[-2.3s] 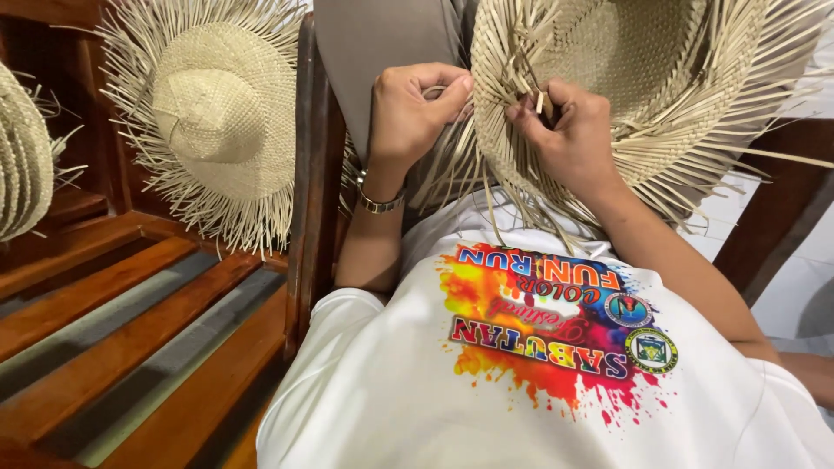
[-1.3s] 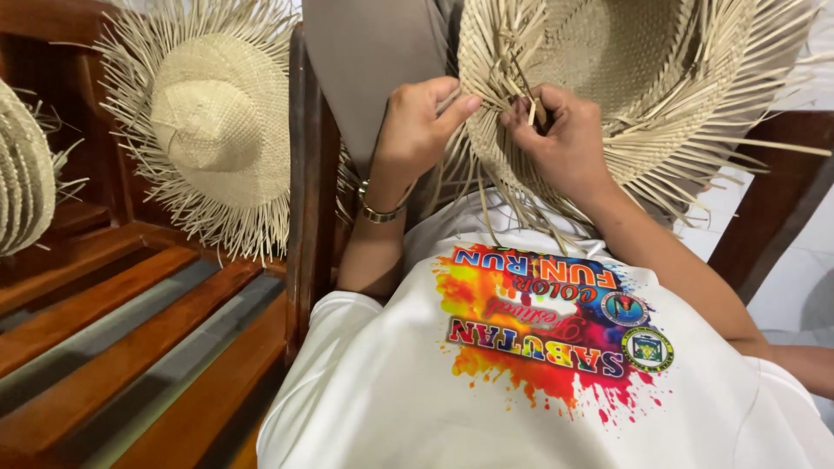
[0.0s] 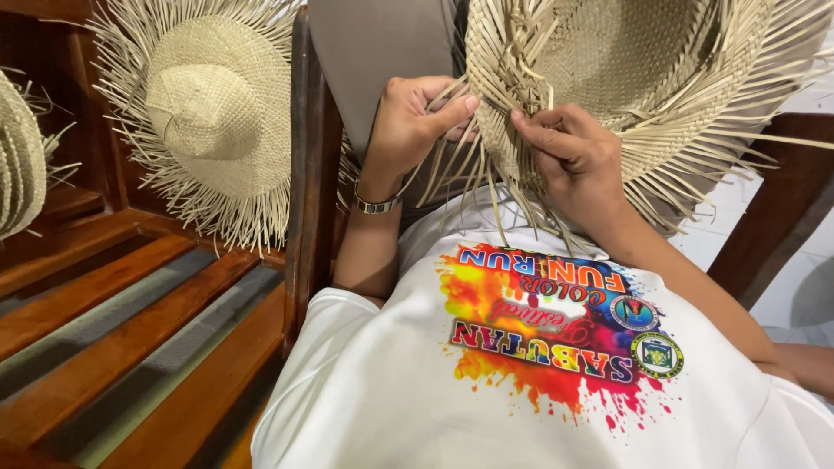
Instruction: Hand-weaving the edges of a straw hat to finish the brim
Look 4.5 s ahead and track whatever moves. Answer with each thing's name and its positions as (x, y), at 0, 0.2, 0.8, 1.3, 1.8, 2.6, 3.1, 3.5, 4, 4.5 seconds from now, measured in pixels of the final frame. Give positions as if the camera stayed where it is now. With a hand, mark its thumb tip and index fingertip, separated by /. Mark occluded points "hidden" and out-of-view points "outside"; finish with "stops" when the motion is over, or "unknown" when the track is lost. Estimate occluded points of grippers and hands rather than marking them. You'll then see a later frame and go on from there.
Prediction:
thin metal weaving tool: (519, 115) (516, 116) (514, 114) (513, 113) (505, 110) (497, 102) (495, 105) (484, 92) (480, 98) (489, 96)
left hand: (479, 101)/(440, 126) (476, 102)/(444, 128) (477, 104)/(447, 127) (477, 104)/(444, 130) (475, 107)/(461, 126) (474, 97)/(469, 116) (473, 100)/(432, 135) (475, 104)/(444, 136) (442, 79)/(448, 87) (414, 110)/(443, 100)
right hand: (535, 136)/(515, 119) (521, 138)/(510, 124) (535, 139)/(511, 120) (525, 134)/(514, 120) (512, 133)/(509, 116) (523, 130)/(498, 109) (499, 137)/(500, 109) (508, 112)/(489, 97) (502, 118)/(497, 106) (495, 113)/(503, 105)

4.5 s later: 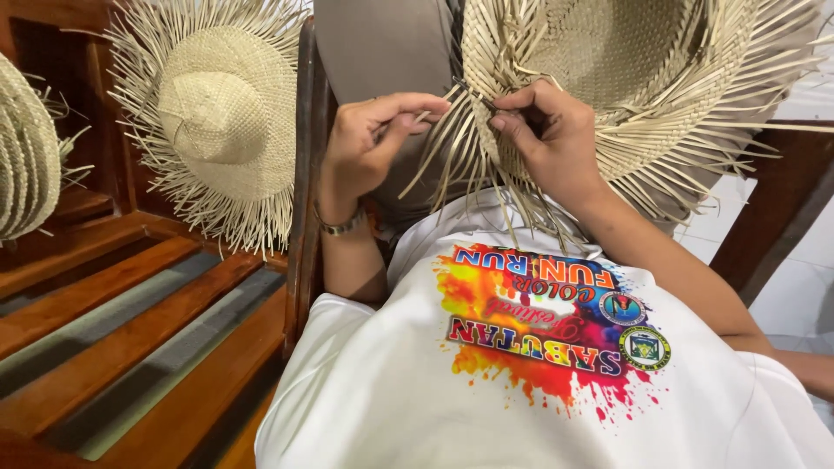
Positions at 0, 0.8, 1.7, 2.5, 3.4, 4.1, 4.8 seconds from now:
thin metal weaving tool: (486, 102) (494, 99) (497, 100) (498, 101) (491, 103) (493, 107) (501, 122)
left hand: (414, 113)/(442, 103) (461, 79)/(465, 81) (468, 81)/(469, 75) (469, 84)/(470, 78) (456, 72)/(467, 72) (439, 73)/(437, 81) (475, 102)/(479, 97)
right hand: (492, 117)/(499, 110) (501, 114)/(507, 109) (504, 117)/(508, 112) (504, 117)/(508, 112) (493, 121)/(501, 109) (497, 122)/(501, 114) (507, 130)/(498, 123)

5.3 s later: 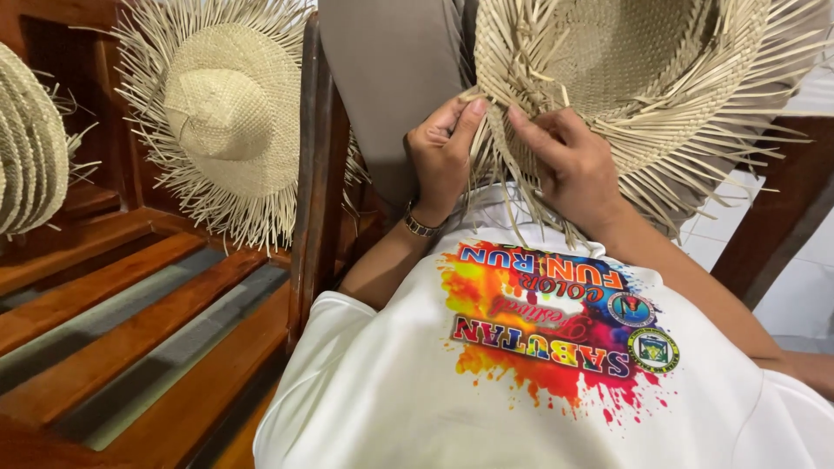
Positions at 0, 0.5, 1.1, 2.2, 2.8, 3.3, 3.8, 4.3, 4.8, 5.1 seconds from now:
straw hat with partly finished brim: (622, 59) (619, 61) (619, 66) (618, 70) (615, 76) (614, 68) (613, 65) (617, 54) stops
thin metal weaving tool: (509, 113) (524, 125) (539, 133) (528, 118) (513, 120) (512, 116) (505, 110) (498, 108) stops
left hand: (481, 96)/(485, 91) (471, 95)/(478, 90) (479, 98)/(473, 85) (489, 116)/(484, 100) (490, 115)/(486, 107) (487, 114)/(484, 102) (482, 111)/(478, 95) (481, 109)/(481, 96) (478, 104)/(480, 96) (469, 100)/(478, 99)
right hand: (539, 136)/(511, 116) (541, 146)/(521, 132) (560, 163)/(542, 143) (568, 146)/(537, 122) (567, 162)/(522, 126) (531, 138)/(516, 124) (537, 134)/(511, 115) (543, 151)/(504, 117) (537, 155)/(500, 117) (529, 142)/(501, 121)

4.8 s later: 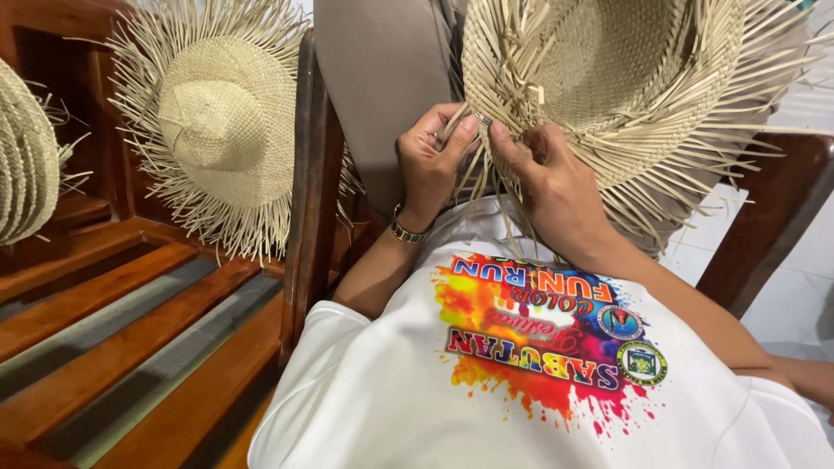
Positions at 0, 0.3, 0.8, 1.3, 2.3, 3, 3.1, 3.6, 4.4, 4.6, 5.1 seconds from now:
straw hat with partly finished brim: (603, 70) (604, 71) (606, 72) (615, 71) (621, 71) (621, 71) (620, 72) (617, 73) (618, 77) (617, 78) (610, 79)
thin metal weaving tool: (489, 121) (489, 124) (483, 118) (490, 117) (499, 109) (499, 109) (499, 110) (493, 117) (497, 122) (499, 124) (503, 135)
left hand: (470, 117)/(472, 109) (462, 113)/(471, 112) (477, 125)/(484, 128) (462, 117)/(484, 126) (475, 117)/(480, 121) (475, 114)/(477, 118) (475, 113)/(477, 119) (476, 116)/(481, 123) (477, 107)/(483, 97) (473, 106)/(474, 96) (460, 127)/(461, 130)
right hand: (528, 166)/(492, 129) (520, 154)/(492, 134) (520, 142)/(489, 125) (528, 145)/(502, 122) (520, 137)/(512, 116) (520, 139)/(512, 117) (521, 138)/(512, 116) (520, 143)/(509, 125) (519, 145)/(509, 126) (513, 148)/(512, 124) (510, 146)/(512, 136)

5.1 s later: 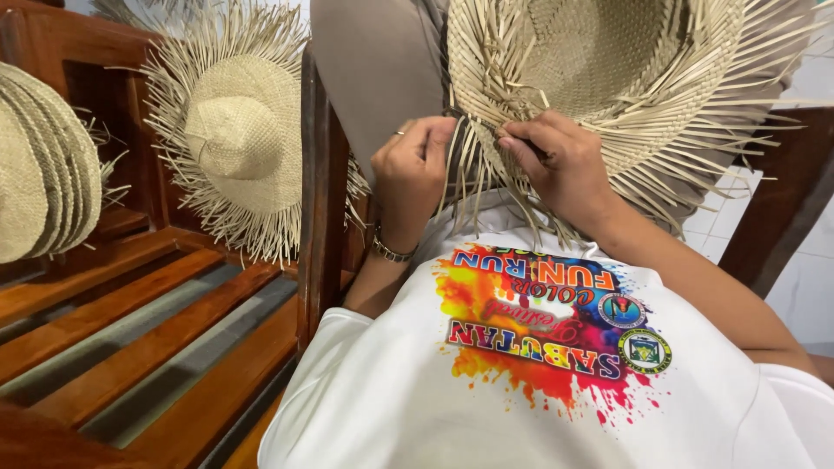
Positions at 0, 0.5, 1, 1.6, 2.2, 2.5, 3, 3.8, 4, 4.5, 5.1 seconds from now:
straw hat with partly finished brim: (596, 65) (595, 69) (593, 71) (592, 70) (594, 70) (594, 71) (595, 71) (593, 75) stops
thin metal weaving tool: (495, 128) (495, 142) (501, 136) (536, 155) (556, 162) (564, 162) (567, 131) (548, 125) (516, 141) (503, 135) (503, 132)
left hand: (450, 122)/(452, 125) (468, 123)/(474, 124) (469, 119)/(475, 128) (461, 115)/(465, 111) (463, 122)/(460, 105) (462, 119)/(459, 103) (472, 119)/(465, 106) (475, 131)/(468, 116) (472, 131)/(473, 126) stops
right hand: (503, 139)/(504, 128) (506, 147)/(494, 160) (538, 164)/(506, 142) (575, 185)/(543, 168) (599, 200)/(565, 173) (603, 200)/(574, 174) (584, 182)/(581, 142) (560, 146)/(549, 127) (544, 163)/(518, 151) (543, 157)/(516, 144) (543, 156)/(515, 140)

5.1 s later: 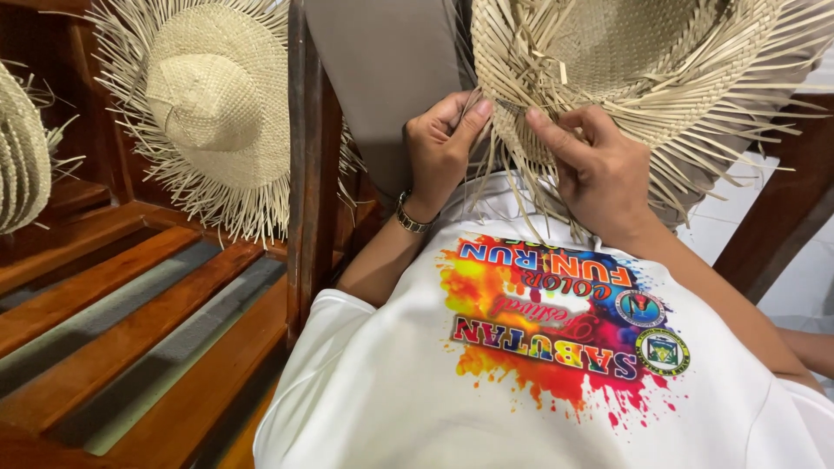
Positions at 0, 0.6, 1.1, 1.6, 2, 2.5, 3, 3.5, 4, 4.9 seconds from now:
thin metal weaving tool: (519, 108) (517, 107) (517, 110) (515, 107) (514, 108) (513, 106) (511, 106) (505, 100) (506, 105) (499, 102)
left hand: (480, 103)/(488, 106) (485, 97)/(493, 104) (481, 97)/(488, 109) (480, 98)/(489, 111) (481, 98)/(487, 111) (477, 96)/(484, 108) (470, 97)/(477, 109) (472, 100)/(477, 125) (472, 103)/(482, 115) (471, 103)/(476, 131)
right hand: (561, 136)/(533, 118) (563, 131)/(530, 115) (564, 141)/(531, 119) (560, 133)/(527, 117) (544, 123)/(530, 115) (555, 124)/(525, 118) (540, 120)/(523, 114) (536, 117)/(519, 108) (547, 131)/(515, 115) (531, 123)/(517, 109)

